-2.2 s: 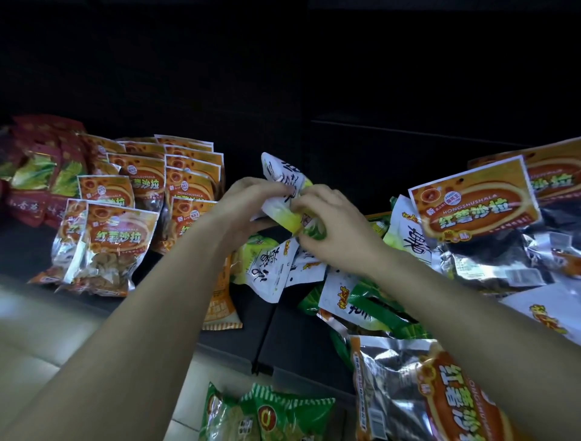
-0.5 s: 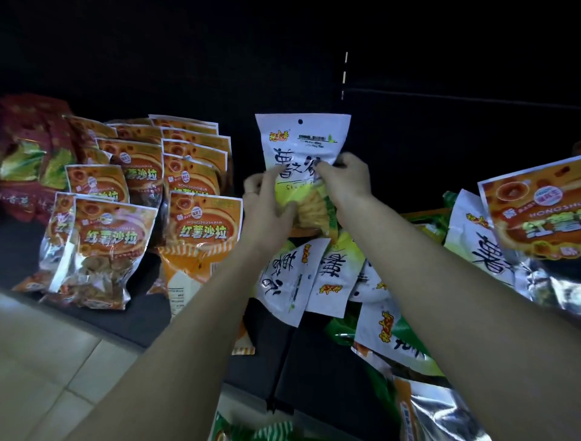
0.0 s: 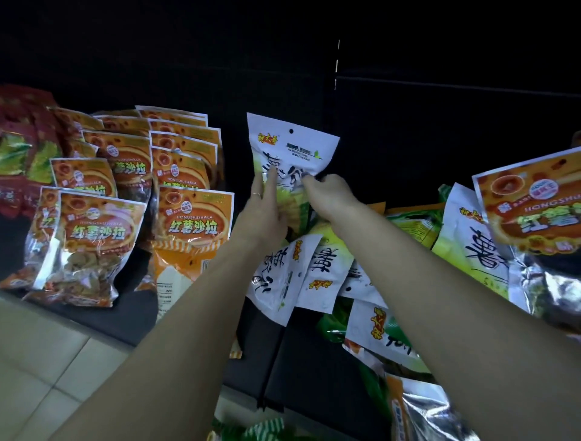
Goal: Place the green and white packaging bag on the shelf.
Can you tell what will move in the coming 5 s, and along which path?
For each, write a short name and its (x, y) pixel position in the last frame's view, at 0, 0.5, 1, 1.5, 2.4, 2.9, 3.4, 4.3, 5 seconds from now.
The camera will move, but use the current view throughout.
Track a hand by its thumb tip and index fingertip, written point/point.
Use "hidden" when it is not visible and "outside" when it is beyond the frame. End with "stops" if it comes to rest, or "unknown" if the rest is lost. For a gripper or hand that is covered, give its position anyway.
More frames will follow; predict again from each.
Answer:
green and white snack bag: (289, 173) (276, 174) (270, 177) stops
green and white snack bag: (327, 264) (330, 264) (338, 262) (405, 234) (348, 164) (363, 154) (369, 163) (350, 175) (356, 179)
green and white snack bag: (280, 275) (280, 275) (280, 275) (280, 275) (280, 275) (280, 275) (261, 262) (259, 272) (261, 278)
left hand: (281, 213)/(273, 165) (301, 215)/(292, 189) (294, 225)/(299, 206) (345, 204)/(300, 138) (261, 167)/(268, 168) (292, 201)/(273, 201) (328, 283)/(332, 254) (315, 312)/(317, 264) (310, 318)/(313, 288)
right hand: (304, 176)/(309, 195) (344, 238)/(357, 199) (359, 224)/(362, 174) (381, 161)/(382, 113) (370, 165)/(370, 152) (351, 182)/(368, 169) (365, 183)/(380, 175) (360, 189)/(378, 180) (359, 187)/(368, 207)

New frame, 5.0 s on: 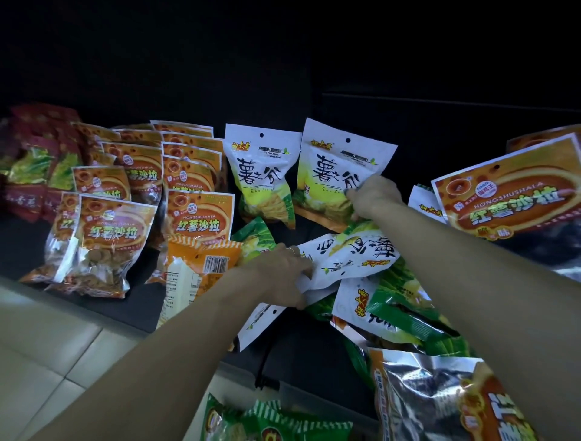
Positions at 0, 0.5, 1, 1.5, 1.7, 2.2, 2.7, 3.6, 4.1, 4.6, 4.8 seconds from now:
green and white snack bag: (260, 268) (256, 252) (269, 224) (292, 187) (279, 199) (262, 195) (286, 181) (265, 199) (266, 201) (253, 203) (252, 206)
green and white snack bag: (356, 253) (356, 253) (356, 253) (356, 253) (356, 253) (356, 253) (356, 253) (339, 248) (348, 243) (347, 187) (344, 188)
left hand: (304, 303)/(306, 277) (275, 216)/(287, 214) (268, 158)/(263, 131) (270, 167)/(236, 170) (287, 149)/(268, 158) (245, 184)/(252, 188) (268, 204)/(235, 164) (301, 245)/(282, 194) (292, 236)/(300, 215) (284, 229)/(283, 202) (307, 207)/(296, 180)
right hand: (346, 188)/(356, 206) (336, 201)/(326, 181) (298, 211)/(290, 204) (301, 183)/(303, 173) (266, 210)/(264, 182) (282, 211)/(298, 180) (305, 194)/(316, 193) (341, 230)/(322, 219) (348, 221)/(345, 229) (353, 164)/(354, 158) (350, 167)/(348, 165)

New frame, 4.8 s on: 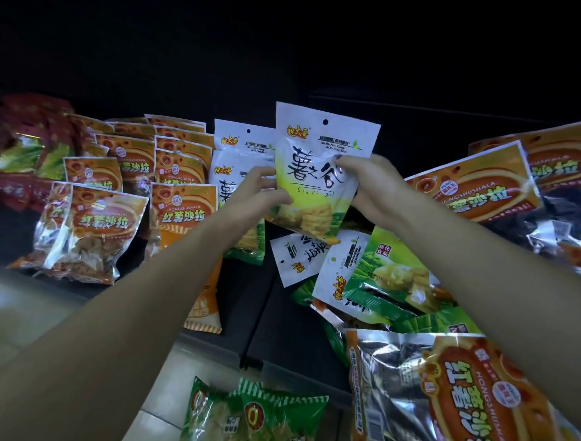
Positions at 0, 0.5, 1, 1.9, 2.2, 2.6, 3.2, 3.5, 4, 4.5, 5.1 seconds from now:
green and white snack bag: (318, 173) (321, 174) (310, 179) (308, 187) (329, 175) stops
pair of green and white snack bags: (301, 257) (303, 257) (309, 245) (260, 218) (267, 224) (276, 233) (300, 222) (306, 222) (316, 264) stops
green and white snack bag: (343, 282) (343, 282) (343, 282) (343, 282) (343, 282) (343, 282) (343, 282) (342, 281) (357, 264) (322, 198) (277, 214)
left hand: (292, 199)/(283, 174) (299, 233)/(286, 213) (290, 252)/(290, 252) (268, 191)/(271, 178) (274, 196)/(286, 185) (271, 190)/(290, 172) (291, 253)/(289, 206) (311, 236)/(291, 223) (347, 250)/(347, 252) (291, 179)/(288, 179) (255, 177)/(229, 164)
right hand: (332, 163)/(331, 162) (330, 182)/(349, 179) (326, 185)/(334, 183) (321, 207)/(333, 208) (335, 187)/(361, 173) (293, 235)/(288, 224) (337, 215)/(341, 210) (346, 253)/(350, 237) (371, 229)/(364, 214) (364, 228)/(355, 176) (300, 224)/(304, 223)

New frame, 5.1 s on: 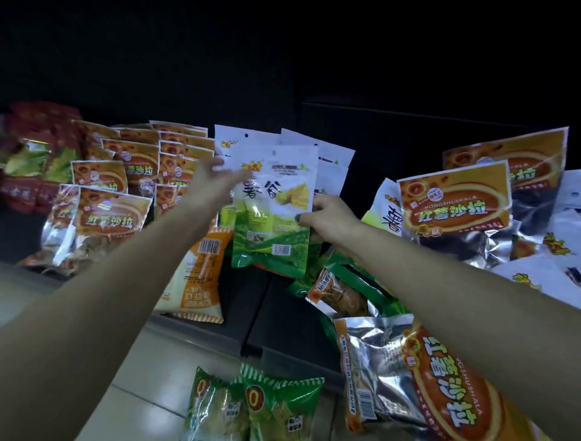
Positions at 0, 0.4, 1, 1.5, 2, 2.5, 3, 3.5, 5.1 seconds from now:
green and white snack bag: (275, 209) (291, 220) (281, 222) (286, 242) (278, 256) (273, 265) (273, 265) (273, 265) (271, 253)
green and white snack bag: (379, 227) (379, 227) (381, 245) (379, 242) (345, 189) (248, 196) (222, 203) (235, 185) (226, 207)
orange and cream snack bag: (195, 277) (195, 277) (195, 277) (195, 277) (195, 277) (195, 277) (195, 277) (180, 276) (156, 257)
left hand: (255, 176)/(231, 164) (277, 221)/(256, 174) (267, 233)/(241, 182) (275, 243)/(250, 202) (281, 218)/(256, 187) (238, 194)/(236, 198) (198, 184)/(200, 189) (217, 259)/(190, 224) (226, 225)/(215, 214)
right hand: (297, 220)/(300, 219) (335, 219)/(337, 213) (358, 222)/(383, 186) (390, 206)/(397, 180) (339, 126)/(325, 124) (256, 141)/(256, 138) (247, 196)/(260, 196) (259, 174)/(270, 180) (304, 231)/(307, 196)

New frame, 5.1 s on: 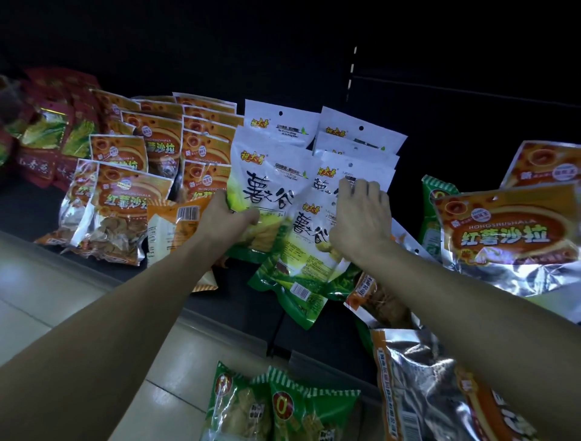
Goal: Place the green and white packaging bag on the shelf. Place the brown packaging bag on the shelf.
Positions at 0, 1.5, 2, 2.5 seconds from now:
green and white snack bag: (309, 250) (376, 240) stops
green and white snack bag: (263, 195) (407, 221) stops
brown and silver snack bag: (508, 250) (575, 260) outside outside
brown and silver snack bag: (449, 389) (449, 389) (435, 346) (452, 186)
brown snack bag with clear window: (381, 300) (353, 287) (332, 268) (332, 268)
left hand: (255, 215)/(243, 201) (445, 259)/(425, 239) (474, 357)/(465, 333) (494, 186)/(482, 175)
right hand: (340, 225)/(346, 186) (464, 193)/(471, 153) (565, 136)/(549, 122) (550, 137)/(542, 131)

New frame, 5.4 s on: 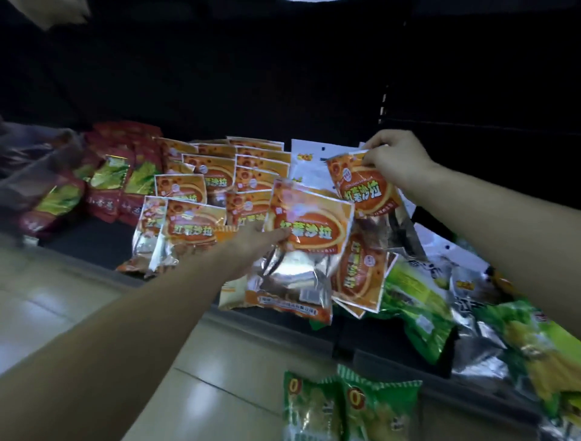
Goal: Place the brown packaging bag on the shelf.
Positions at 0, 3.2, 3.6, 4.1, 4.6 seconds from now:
brown and silver snack bag: (374, 200) (243, 220) (245, 229) (253, 246) (246, 252)
brown and silver snack bag: (301, 250) (161, 232) (180, 238) (192, 238) (195, 238)
left hand: (290, 226)/(282, 229) (153, 211)/(161, 220) (170, 211)/(177, 222) (177, 212)/(179, 225) (185, 209)/(178, 218)
right hand: (366, 154)/(361, 156) (259, 184)/(250, 175) (259, 195)/(249, 186) (263, 211)/(257, 198) (194, 228)/(227, 221)

